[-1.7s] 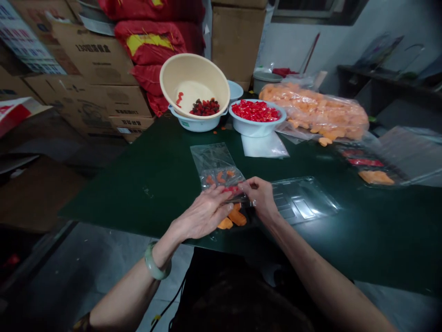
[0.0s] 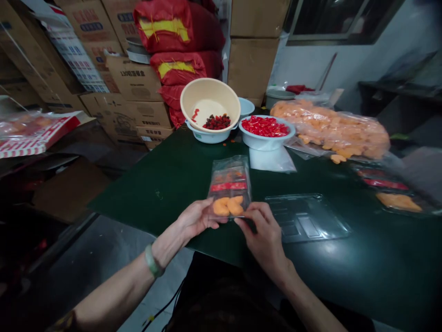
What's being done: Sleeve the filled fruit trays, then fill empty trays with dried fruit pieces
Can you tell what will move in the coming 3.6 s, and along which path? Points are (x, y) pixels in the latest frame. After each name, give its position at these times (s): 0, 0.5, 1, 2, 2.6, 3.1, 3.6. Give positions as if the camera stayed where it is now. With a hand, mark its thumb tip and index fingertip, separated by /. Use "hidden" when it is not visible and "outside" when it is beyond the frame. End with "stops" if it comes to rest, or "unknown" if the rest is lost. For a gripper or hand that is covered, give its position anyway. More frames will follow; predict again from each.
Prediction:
clear tray filled with dried fruit and red sachets: (229, 191) (238, 208) (236, 205) (247, 199) (240, 203) (242, 187) (213, 192)
clear plastic sleeve: (230, 186) (239, 201) (237, 199) (245, 195) (240, 199) (242, 189) (215, 200)
left hand: (219, 199)/(226, 206) (227, 216)/(219, 202) (241, 238)/(236, 215) (246, 228)/(248, 221) (234, 230)/(232, 215) (226, 214)/(231, 207) (210, 242)/(201, 259)
right hand: (244, 220)/(242, 223) (255, 217)/(261, 213) (267, 219)/(267, 216) (266, 223)/(265, 197) (253, 235)/(249, 226) (249, 209)/(248, 216) (231, 218)/(228, 220)

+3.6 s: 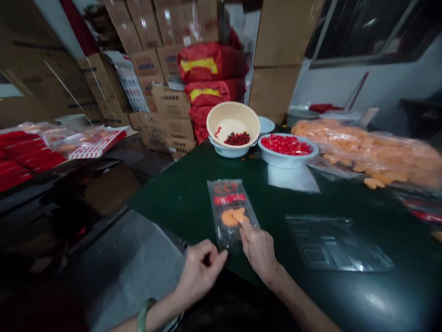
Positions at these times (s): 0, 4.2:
clear tray filled with dried fruit and red sachets: (427, 217) outside
left hand: (225, 251)/(215, 267) outside
right hand: (246, 232)/(243, 234) outside

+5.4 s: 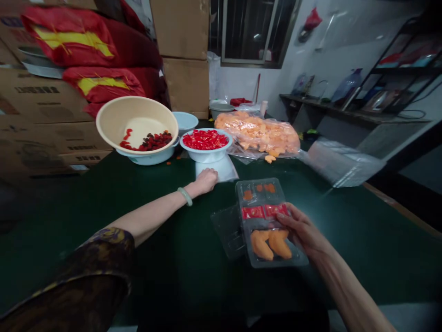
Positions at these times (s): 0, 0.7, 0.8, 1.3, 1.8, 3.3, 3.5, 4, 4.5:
clear tray filled with dried fruit and red sachets: (267, 221) (179, 236) (174, 239) (168, 245) (167, 240) stops
clear plastic tray lid: (267, 219) (178, 234) (173, 237) (164, 242) (83, 182) (85, 217) (102, 220) (169, 236) (167, 238)
left hand: (217, 184)/(218, 183) (163, 213)/(163, 204) (158, 216)/(157, 207) (152, 206)/(151, 208) (49, 211)/(41, 213) (31, 247)/(24, 248) (46, 239)/(45, 241) (145, 210)/(145, 212) (165, 252)/(161, 217)
right hand: (279, 216)/(280, 210) (181, 223)/(189, 212) (177, 225)/(185, 212) (176, 222)/(181, 213) (179, 197)/(185, 197) (148, 222)/(150, 224) (154, 213)/(156, 215) (202, 206)/(200, 204) (179, 220)/(185, 219)

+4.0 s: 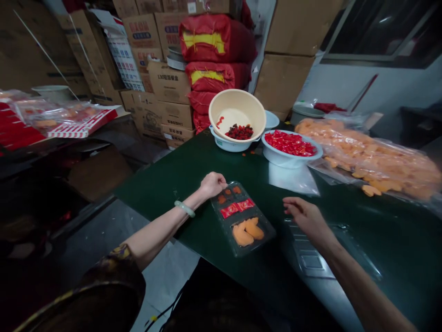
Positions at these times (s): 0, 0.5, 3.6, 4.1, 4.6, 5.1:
clear tray filled with dried fruit and red sachets: (240, 217) (240, 217) hidden hidden hidden outside
clear plastic tray lid: (240, 215) (241, 216) hidden hidden hidden outside
left hand: (227, 185)/(225, 187) (242, 227)/(238, 197) (249, 197)/(241, 184) (245, 215)/(243, 218) (307, 239)/(306, 242) (320, 247)/(313, 251)
right hand: (283, 205)/(277, 202) (253, 206)/(255, 208) unknown

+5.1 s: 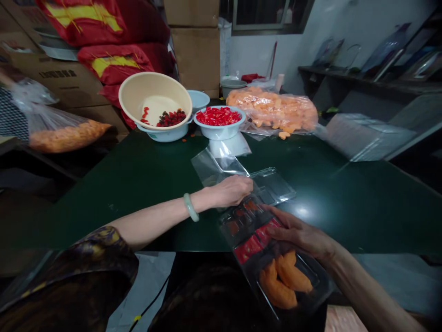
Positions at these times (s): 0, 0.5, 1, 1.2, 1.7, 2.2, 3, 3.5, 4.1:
clear tray filled with dried fruit and red sachets: (268, 255) (264, 259) (264, 250) (265, 249) (262, 239) (231, 228) (217, 207) (208, 191) (189, 182)
clear plastic tray lid: (268, 254) (264, 257) (264, 248) (266, 247) (262, 238) (231, 226) (217, 206) (208, 190) (189, 182)
clear plastic sleeve: (221, 172) (215, 178) (224, 180) (237, 181) (239, 184) (220, 188) (214, 189) (207, 183) (189, 185)
left hand: (247, 191)/(245, 197) (243, 196)/(242, 199) (251, 203)/(255, 205) (233, 193)/(236, 188) (228, 197)/(228, 197) (207, 214)/(216, 209) (190, 208)/(194, 216) (185, 211)/(190, 218) (171, 235)/(173, 243)
right hand: (270, 232)/(254, 209) (262, 235)/(244, 213) (266, 227)/(254, 200) (270, 226)/(260, 200) (274, 219)/(268, 198) (252, 230)/(255, 227) (235, 219)/(234, 202) (222, 215)/(218, 210) (204, 206)/(200, 213)

